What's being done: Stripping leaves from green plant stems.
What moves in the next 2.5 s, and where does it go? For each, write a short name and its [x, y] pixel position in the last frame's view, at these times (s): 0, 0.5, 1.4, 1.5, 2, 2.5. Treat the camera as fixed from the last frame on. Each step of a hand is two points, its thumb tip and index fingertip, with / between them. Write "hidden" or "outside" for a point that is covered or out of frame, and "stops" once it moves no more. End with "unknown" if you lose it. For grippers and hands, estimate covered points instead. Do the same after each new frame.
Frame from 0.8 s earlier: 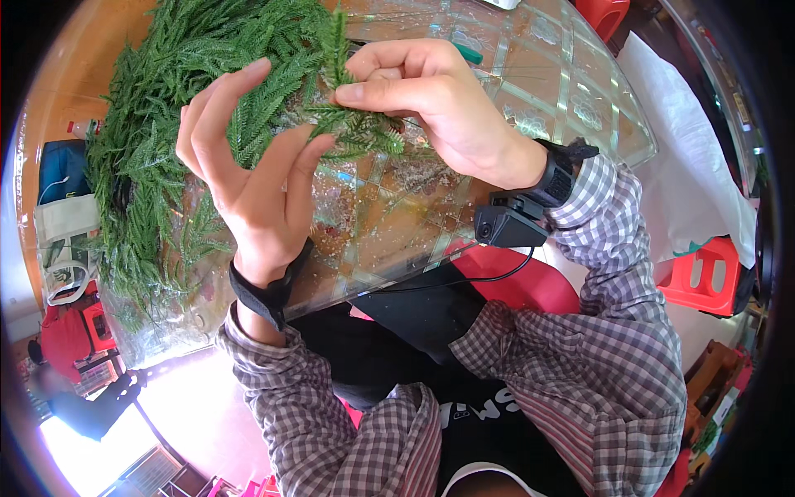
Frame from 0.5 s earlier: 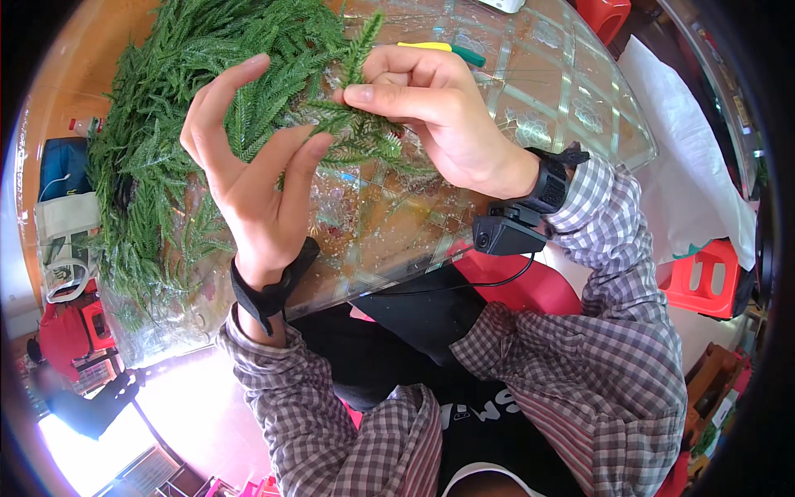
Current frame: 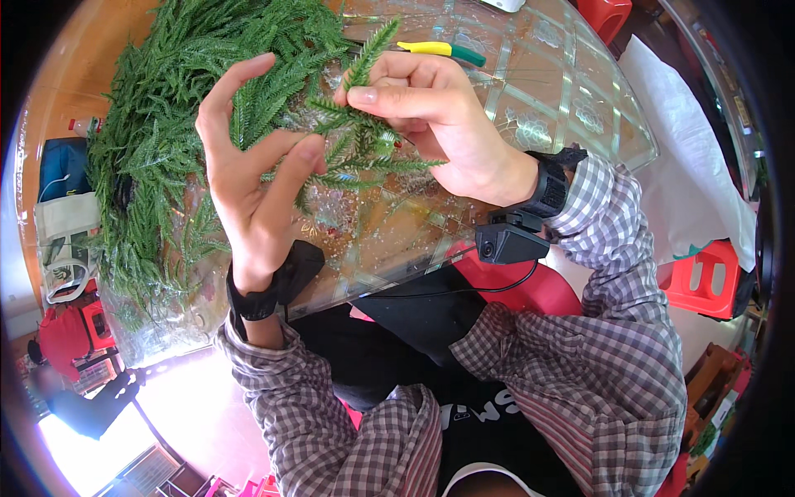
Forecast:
green artificial pine sprig: [358, 128] [347, 126] [339, 130] [339, 133] [336, 138] [341, 156]
left hand: [314, 146]/[312, 154] [307, 142]/[303, 145] [302, 148]/[300, 159] [302, 150]/[301, 159] [304, 163]/[308, 171] [303, 162]/[289, 162]
right hand: [357, 94]/[378, 109] [356, 105]/[346, 104] [356, 135]/[343, 112] [358, 132]/[341, 114] [390, 150]/[351, 145] [382, 161]/[334, 139]

